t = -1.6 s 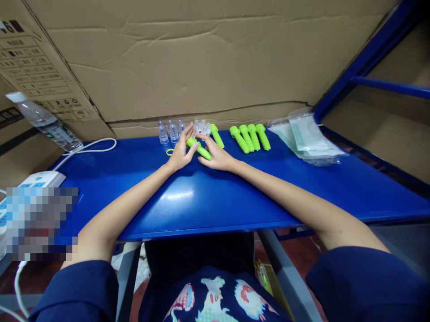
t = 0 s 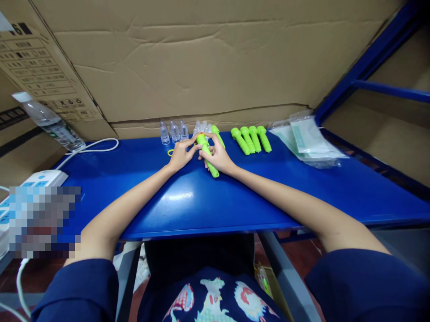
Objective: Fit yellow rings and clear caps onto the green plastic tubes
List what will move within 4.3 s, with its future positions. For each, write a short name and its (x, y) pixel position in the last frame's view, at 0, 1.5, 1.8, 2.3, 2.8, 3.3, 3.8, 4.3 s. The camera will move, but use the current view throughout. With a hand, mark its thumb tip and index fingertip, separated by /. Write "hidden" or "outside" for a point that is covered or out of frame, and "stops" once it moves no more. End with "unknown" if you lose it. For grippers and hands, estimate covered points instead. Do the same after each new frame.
left hand: (202, 145)/(203, 135) (201, 146)/(201, 135) (201, 145)/(201, 135) (199, 146)/(201, 137) (202, 145)/(196, 127) (202, 145)/(201, 141) (202, 144)/(200, 148) (202, 144)/(198, 139)
right hand: (197, 150)/(202, 135) (196, 153)/(203, 141) (196, 151)/(203, 137) (196, 151)/(207, 143) (197, 151)/(202, 136) (197, 151)/(205, 140) stops

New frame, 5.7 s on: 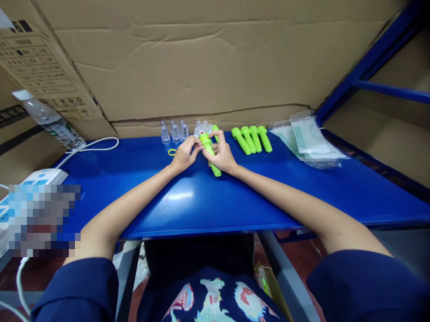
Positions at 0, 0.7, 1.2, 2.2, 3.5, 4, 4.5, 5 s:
left hand: (204, 147)/(200, 149) (201, 144)/(198, 140) (203, 147)/(199, 148) (203, 146)/(200, 143) (203, 147)/(204, 140) stops

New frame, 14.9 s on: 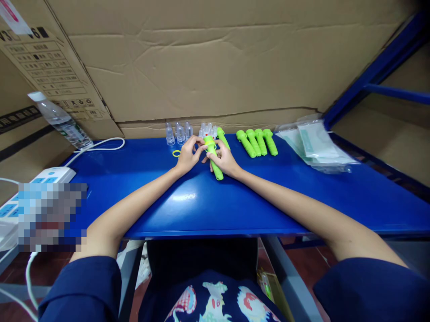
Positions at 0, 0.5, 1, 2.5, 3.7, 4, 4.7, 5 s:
green plastic tube: (214, 157) (213, 156) (212, 154) (212, 148) (208, 157) (210, 150) (207, 148) (207, 146)
left hand: (208, 145)/(204, 145) (207, 144)/(203, 142) (207, 143)/(204, 142) (204, 143)/(204, 147) (202, 141)/(202, 143) stops
right hand: (203, 155)/(209, 145) (202, 153)/(204, 141) (203, 152)/(209, 134) (203, 150)/(206, 138) (200, 156)/(202, 156) (202, 154)/(202, 146) (202, 154)/(203, 143) (207, 149)/(204, 141)

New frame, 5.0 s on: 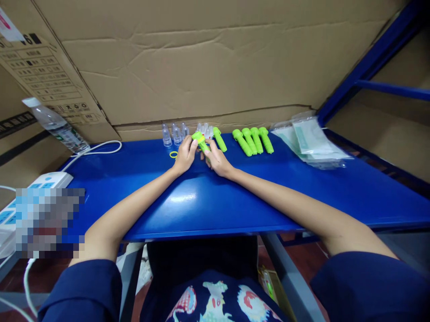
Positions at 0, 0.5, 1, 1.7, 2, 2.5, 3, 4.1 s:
green plastic tube: (204, 147) (193, 150) (198, 148) (218, 129) (227, 131) (226, 135) (227, 135) (227, 140)
yellow ring: (200, 140) (191, 137) (194, 138) (215, 120) (224, 123) (222, 130) (226, 131) (225, 134)
left hand: (197, 140)/(197, 147) (184, 136)/(189, 144) (188, 136)/(191, 145) (197, 140)/(197, 135) (199, 143)/(199, 135) (200, 154)/(201, 145) (199, 153)/(200, 151) (203, 147)/(200, 153)
right hand: (204, 150)/(200, 141) (196, 160)/(193, 150) (195, 162)/(195, 152) (214, 141)/(225, 122) (220, 140)/(229, 126) (223, 141)/(222, 134) (224, 140)/(223, 136) (240, 138)/(245, 132)

